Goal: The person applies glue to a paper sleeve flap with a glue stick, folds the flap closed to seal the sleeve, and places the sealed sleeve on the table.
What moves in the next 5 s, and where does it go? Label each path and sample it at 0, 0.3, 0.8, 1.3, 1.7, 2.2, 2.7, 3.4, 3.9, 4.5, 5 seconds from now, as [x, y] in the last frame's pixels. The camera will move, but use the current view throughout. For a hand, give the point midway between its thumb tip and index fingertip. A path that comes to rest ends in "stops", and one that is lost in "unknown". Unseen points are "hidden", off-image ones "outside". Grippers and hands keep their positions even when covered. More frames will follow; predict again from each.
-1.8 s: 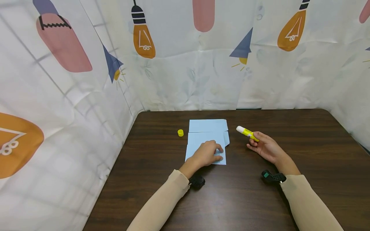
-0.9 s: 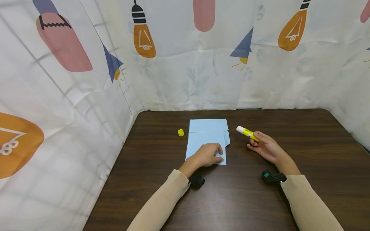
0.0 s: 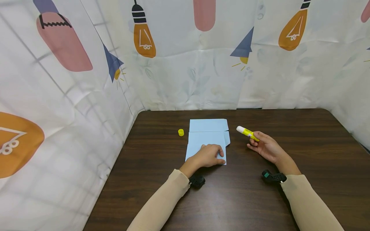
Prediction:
yellow and white glue stick: [247, 133] [247, 133] [248, 133] [247, 133] [247, 133] [246, 133] [241, 134] [230, 129] [231, 130] stops
left hand: [219, 162] [220, 158] [219, 155] [220, 156] [220, 157] [212, 147] [210, 146] [207, 143] [205, 142] stops
right hand: [251, 135] [251, 135] [251, 135] [251, 135] [251, 135] [249, 135] [240, 134] [228, 127] stops

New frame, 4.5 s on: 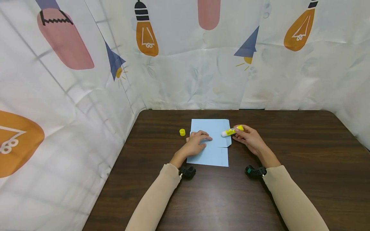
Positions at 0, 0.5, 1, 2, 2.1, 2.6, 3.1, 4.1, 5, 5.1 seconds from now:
yellow and white glue stick: [232, 131] [232, 134] [231, 137] [231, 133] [231, 133] [232, 130] [231, 133] [231, 138] [231, 133] [231, 133]

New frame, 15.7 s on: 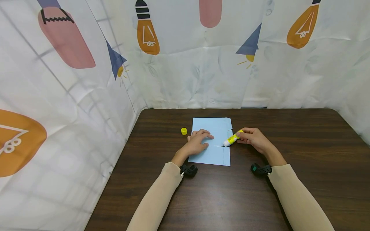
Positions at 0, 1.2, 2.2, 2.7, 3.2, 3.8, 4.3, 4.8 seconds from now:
yellow and white glue stick: [233, 138] [232, 135] [238, 130] [239, 129] [240, 127] [242, 126] stops
left hand: [206, 142] [206, 142] [206, 142] [207, 142] [208, 143] [214, 137] [221, 135] [228, 135]
right hand: [232, 135] [233, 133] [238, 129] [240, 127] [241, 127] [244, 126] stops

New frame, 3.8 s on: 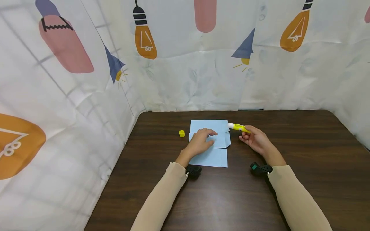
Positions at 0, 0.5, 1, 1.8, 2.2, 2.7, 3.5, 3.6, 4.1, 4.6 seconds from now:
left hand: [211, 138] [218, 136] [224, 137] [229, 139] [230, 139] [227, 136] [219, 138] stops

